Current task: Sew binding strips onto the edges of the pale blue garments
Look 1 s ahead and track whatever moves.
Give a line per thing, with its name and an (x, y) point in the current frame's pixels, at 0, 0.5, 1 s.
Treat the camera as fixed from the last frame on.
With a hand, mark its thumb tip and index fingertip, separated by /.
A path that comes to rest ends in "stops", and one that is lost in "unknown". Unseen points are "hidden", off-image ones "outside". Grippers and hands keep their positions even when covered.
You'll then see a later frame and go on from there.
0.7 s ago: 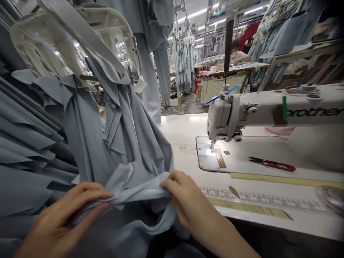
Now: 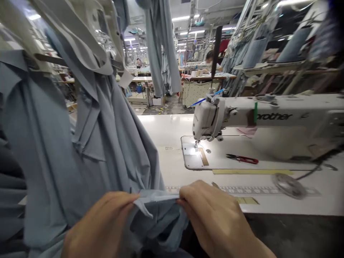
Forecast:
pale blue garment: (137, 183) (135, 172) (178, 164)
right hand: (189, 199)/(180, 208) (166, 195)/(164, 200) (201, 174)/(196, 167)

